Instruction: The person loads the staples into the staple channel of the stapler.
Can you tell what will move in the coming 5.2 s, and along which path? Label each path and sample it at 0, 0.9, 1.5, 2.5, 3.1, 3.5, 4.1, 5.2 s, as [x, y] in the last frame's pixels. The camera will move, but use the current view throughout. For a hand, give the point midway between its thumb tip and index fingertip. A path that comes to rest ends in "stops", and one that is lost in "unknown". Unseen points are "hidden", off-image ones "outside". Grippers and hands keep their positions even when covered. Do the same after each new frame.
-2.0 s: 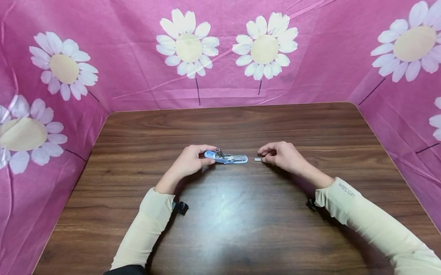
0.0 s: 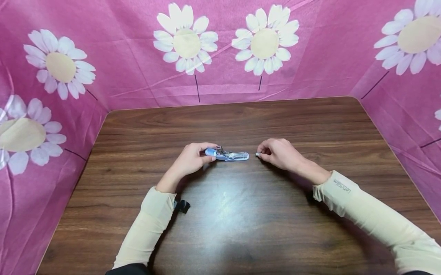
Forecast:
silver strip of staples: [258, 154] [266, 140] [269, 134] [265, 134] [254, 137] [251, 139] [246, 143] [241, 152]
right hand: [264, 155] [271, 139] [275, 134] [268, 132] [258, 137] [255, 138] [249, 143] [244, 152]

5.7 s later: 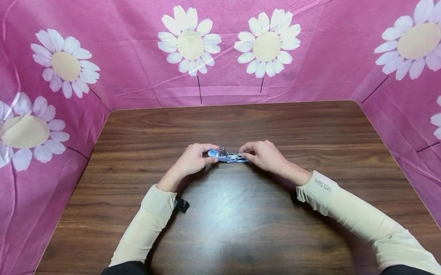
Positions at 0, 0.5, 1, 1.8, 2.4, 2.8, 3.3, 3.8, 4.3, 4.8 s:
small blue stapler: [228, 157] [228, 156] [228, 157] [228, 157] [229, 157] [230, 157] [230, 157] [230, 157] [234, 157] [238, 157]
left hand: [224, 155] [224, 154] [224, 154] [223, 154] [224, 155] [224, 155] [224, 155] [226, 153] [236, 151] [248, 150]
right hand: [245, 155] [244, 155] [243, 155] [243, 156] [249, 156] [254, 157] stops

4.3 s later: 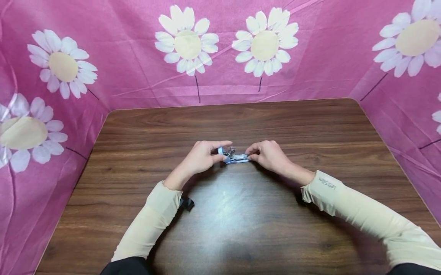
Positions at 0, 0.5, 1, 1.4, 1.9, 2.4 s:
left hand: [234, 150] [246, 149] [249, 149] [240, 152] [245, 152] [246, 154]

